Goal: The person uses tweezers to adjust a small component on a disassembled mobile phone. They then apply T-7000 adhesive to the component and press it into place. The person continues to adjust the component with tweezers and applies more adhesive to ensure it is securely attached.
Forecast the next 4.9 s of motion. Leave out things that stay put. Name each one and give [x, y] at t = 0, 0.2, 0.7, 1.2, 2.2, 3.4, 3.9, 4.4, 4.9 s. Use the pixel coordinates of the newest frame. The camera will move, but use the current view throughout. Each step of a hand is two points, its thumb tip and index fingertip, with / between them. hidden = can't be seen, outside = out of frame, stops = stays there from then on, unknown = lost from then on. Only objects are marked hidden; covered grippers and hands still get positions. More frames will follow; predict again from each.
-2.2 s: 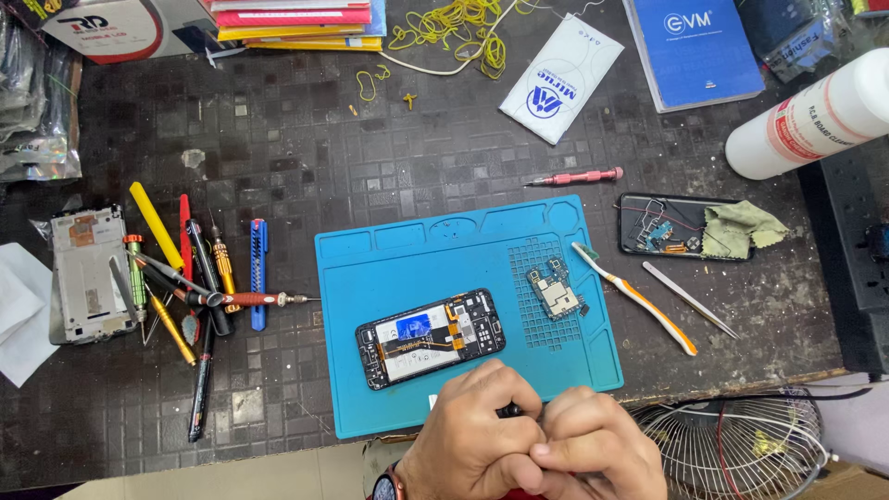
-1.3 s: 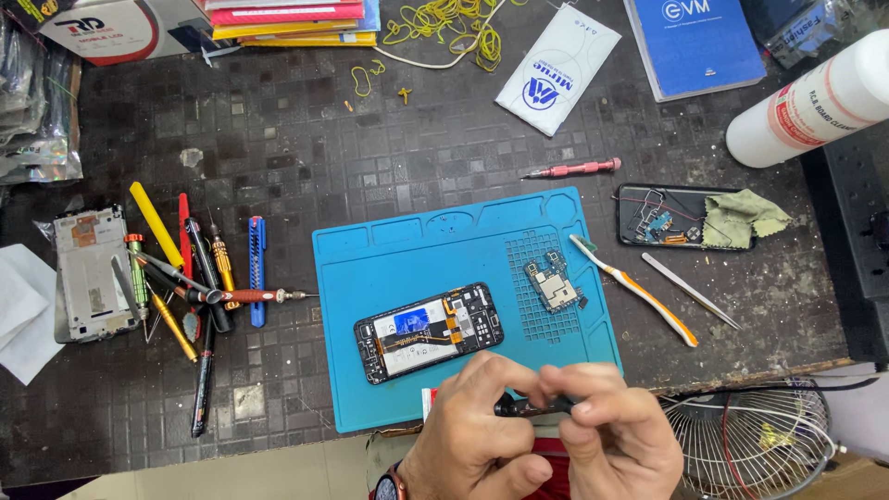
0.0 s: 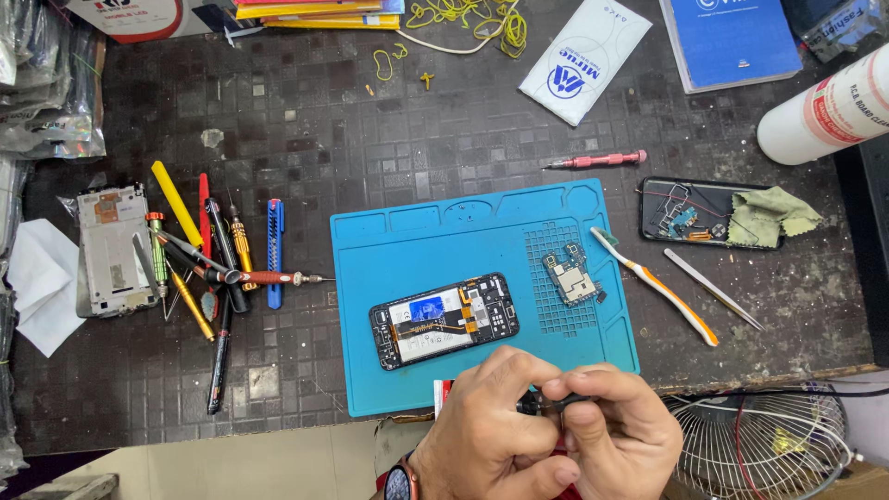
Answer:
disassembled black phone: [444, 321] [444, 321] [444, 321] [444, 321] [444, 321] [477, 349] [479, 350] stops
adhesive tube with black cap: [495, 401] [494, 402] [487, 404] [473, 380] [339, 110] stops
left hand: [576, 475]/[525, 458] [579, 476]/[527, 460] [575, 471]/[554, 442] [572, 427]/[546, 414] [469, 315]/[433, 252] [480, 360]/[490, 337] [480, 360]/[492, 335] [497, 368]/[505, 346] [491, 365]/[506, 344]
right hand: [578, 405]/[580, 380] [577, 404]/[578, 381] [547, 411]/[557, 392] [565, 398]/[563, 357] [518, 358]/[521, 351] [528, 359]/[536, 349] [528, 358]/[525, 344] [531, 356]/[527, 344] [535, 351]/[527, 344]

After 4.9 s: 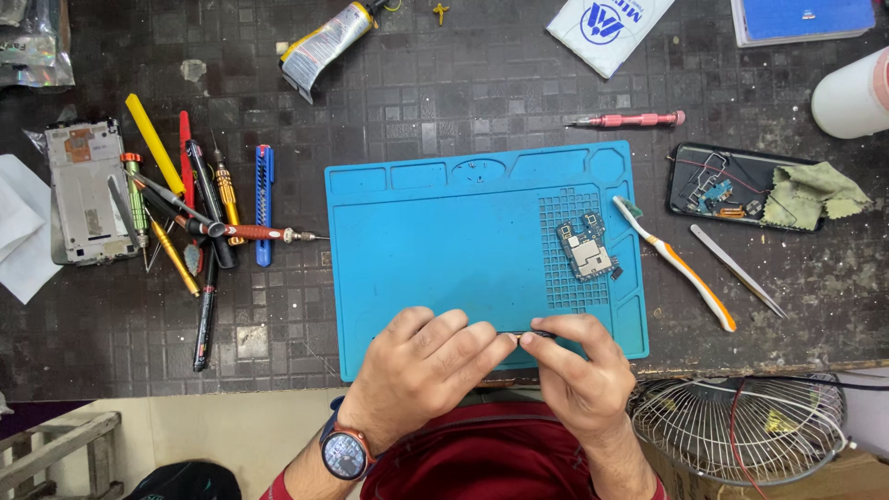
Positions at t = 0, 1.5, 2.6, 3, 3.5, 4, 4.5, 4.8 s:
disassembled black phone: [479, 337] [466, 346] [470, 349] [473, 347] [484, 316] [483, 300] stops
silver metal tweezers: [736, 269] [736, 269] [741, 271] [739, 269] [844, 320] [668, 335] [642, 322] [634, 316]
left hand: [487, 353]/[505, 334] [486, 349]/[489, 342] [522, 361]/[510, 345] [525, 362]/[514, 352] [528, 335]/[526, 322] [528, 322]/[517, 305] [525, 321]/[520, 310] [526, 322]/[519, 312]
right hand: [536, 337]/[528, 332] [693, 321]/[720, 306] [763, 290]/[764, 277] [754, 285]/[760, 285] [835, 316]/[833, 311] [634, 338]/[645, 320] [603, 322]/[619, 307] [595, 315]/[614, 302]

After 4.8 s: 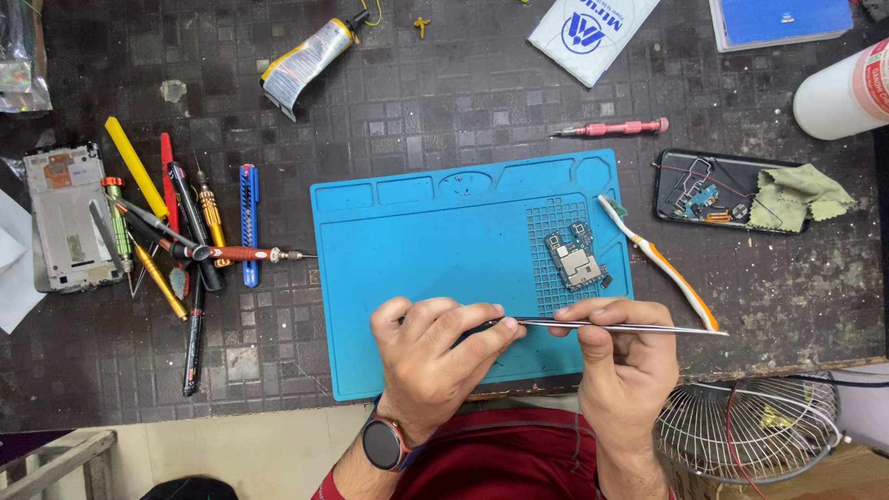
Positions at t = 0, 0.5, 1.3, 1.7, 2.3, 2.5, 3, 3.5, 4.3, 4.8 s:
silver metal tweezers: [624, 328] [625, 328] [617, 327] [618, 327] [625, 329] [644, 332] stops
right hand: [585, 326]/[604, 312] [581, 326]/[600, 312] [575, 324]/[596, 312] [574, 323]/[595, 311] [582, 326]/[603, 312] [611, 332]/[625, 311] [598, 325]/[619, 308] stops

